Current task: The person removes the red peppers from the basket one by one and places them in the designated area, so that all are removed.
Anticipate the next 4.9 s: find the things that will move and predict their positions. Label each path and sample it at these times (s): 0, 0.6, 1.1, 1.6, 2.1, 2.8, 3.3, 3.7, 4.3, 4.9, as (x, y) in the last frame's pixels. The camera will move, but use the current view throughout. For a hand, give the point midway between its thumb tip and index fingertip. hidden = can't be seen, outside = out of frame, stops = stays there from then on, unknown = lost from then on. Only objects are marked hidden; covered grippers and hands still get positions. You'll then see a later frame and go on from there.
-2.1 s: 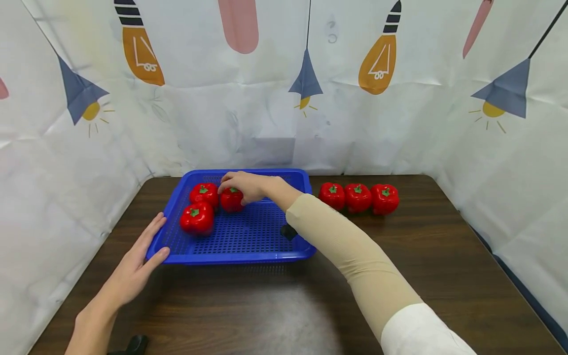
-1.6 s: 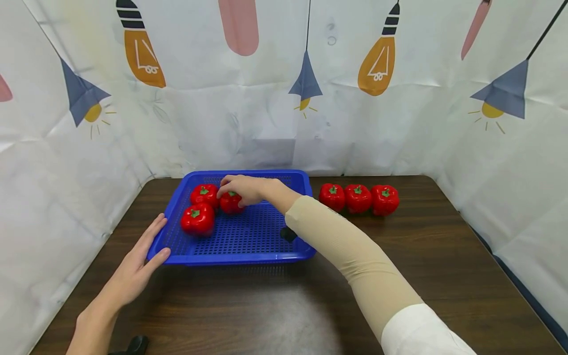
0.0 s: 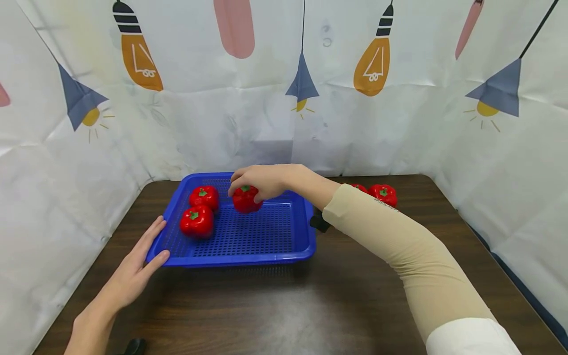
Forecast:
red bell pepper: (247, 198) (263, 187) (284, 176) (304, 176) (320, 180) (330, 192) (335, 205) (336, 213) (335, 217) (334, 220)
right hand: (232, 200) (252, 188) (276, 178) (297, 177) (314, 182) (327, 194) (330, 208) (330, 216) (329, 220) (328, 224)

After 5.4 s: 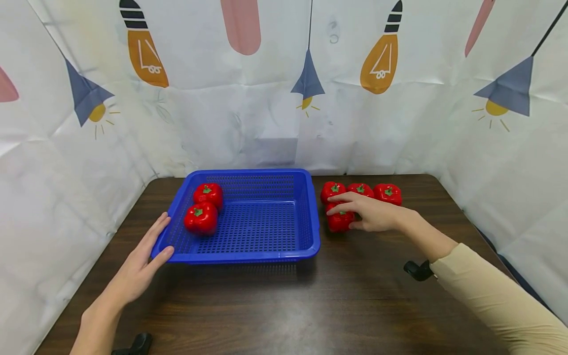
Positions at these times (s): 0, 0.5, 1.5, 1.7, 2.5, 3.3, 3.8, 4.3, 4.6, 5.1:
right hand: (333, 223) (333, 217) (302, 192) (289, 192) (240, 203) (210, 219) (200, 224) (197, 221) stops

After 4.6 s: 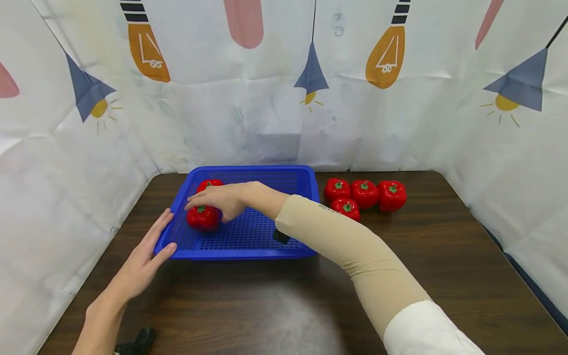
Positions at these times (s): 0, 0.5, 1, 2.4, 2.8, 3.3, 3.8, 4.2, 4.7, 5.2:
red bell pepper: (203, 216) (206, 217) (208, 219) (229, 209) (246, 202) (276, 189) (305, 181) (330, 181) (357, 184) (370, 195)
right hand: (193, 218) (194, 219) (195, 225) (215, 213) (233, 204) (265, 194) (298, 185) (323, 183) (351, 186) (367, 197)

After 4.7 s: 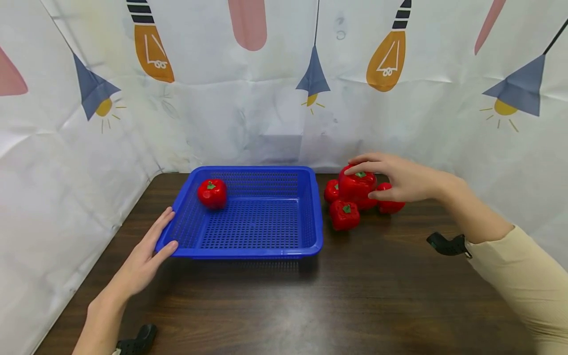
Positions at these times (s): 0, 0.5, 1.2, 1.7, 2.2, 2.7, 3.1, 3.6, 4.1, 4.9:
red bell pepper: (358, 184) (370, 196) (378, 211) (376, 216) stops
right hand: (351, 187) (367, 198) (374, 216) (370, 220) (368, 222) (370, 218) (363, 203) (331, 189) (300, 179) (240, 180)

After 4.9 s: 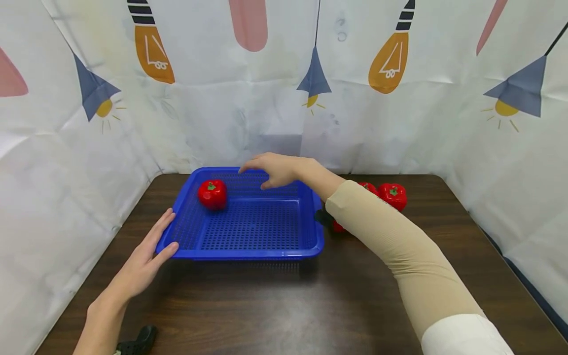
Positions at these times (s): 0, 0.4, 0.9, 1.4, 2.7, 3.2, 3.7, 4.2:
red bell pepper: (212, 194) (212, 194) (212, 197) (212, 198) (217, 202) (224, 206) (232, 207) (253, 202)
right hand: (240, 181) (219, 193) (203, 198) (200, 203) (203, 207) (210, 209) (218, 212) (240, 206)

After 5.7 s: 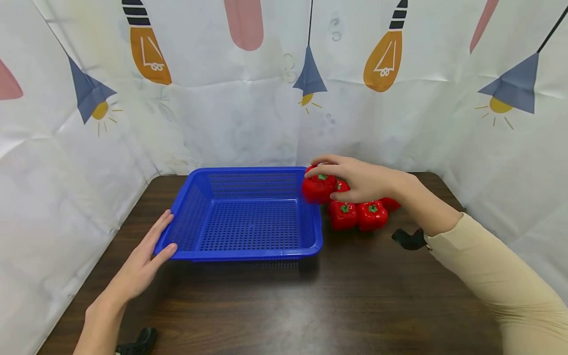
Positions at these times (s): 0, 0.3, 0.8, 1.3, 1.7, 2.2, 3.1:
red bell pepper: (319, 185) (339, 183) (369, 185) (395, 191) (407, 198) (408, 209) (402, 216)
right hand: (311, 188) (331, 186) (364, 186) (390, 194) (405, 202) (406, 213) (399, 221)

